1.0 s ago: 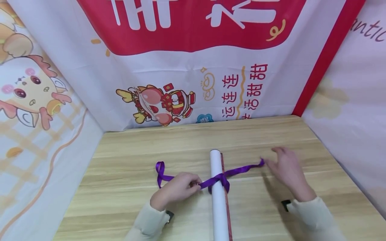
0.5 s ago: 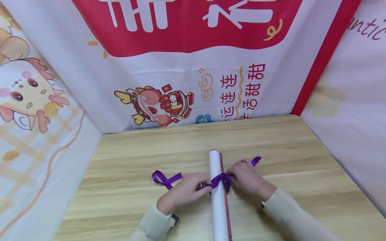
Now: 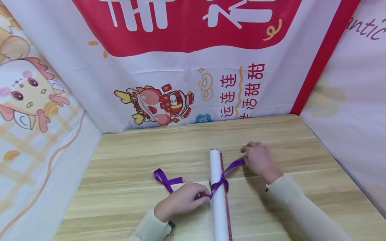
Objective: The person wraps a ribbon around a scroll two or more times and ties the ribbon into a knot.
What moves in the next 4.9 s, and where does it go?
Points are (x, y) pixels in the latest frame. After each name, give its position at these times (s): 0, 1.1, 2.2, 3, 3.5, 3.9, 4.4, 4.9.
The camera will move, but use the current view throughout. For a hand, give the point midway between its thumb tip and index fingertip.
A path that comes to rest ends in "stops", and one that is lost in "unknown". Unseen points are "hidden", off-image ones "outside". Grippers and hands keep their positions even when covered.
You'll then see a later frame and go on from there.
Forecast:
left hand: (208, 199) (205, 208) (190, 218) (218, 157) (218, 157) (215, 153) stops
right hand: (235, 156) (226, 165) unknown

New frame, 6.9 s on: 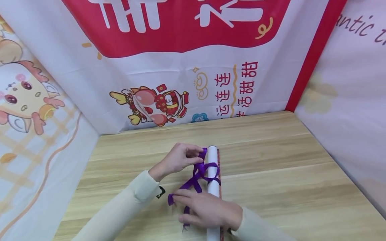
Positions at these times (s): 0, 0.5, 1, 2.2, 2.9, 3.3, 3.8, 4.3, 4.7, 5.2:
purple satin ribbon: (204, 173) (210, 178) (212, 180) (211, 177) (208, 177) (208, 176) (207, 175) stops
left hand: (201, 156) (203, 158) (211, 161) (203, 156) (203, 155) stops
right hand: (173, 206) (233, 182) (239, 180) (219, 175) (210, 173) (208, 171) (206, 170) (207, 171) (209, 174) (211, 172)

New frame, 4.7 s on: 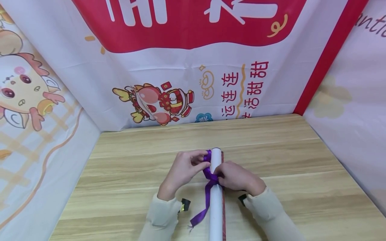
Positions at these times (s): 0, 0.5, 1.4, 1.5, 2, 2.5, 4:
left hand: (206, 158) (205, 158) (203, 159) (203, 161) (205, 166) (203, 165) unknown
right hand: (213, 178) (216, 176) (223, 173) (225, 172) stops

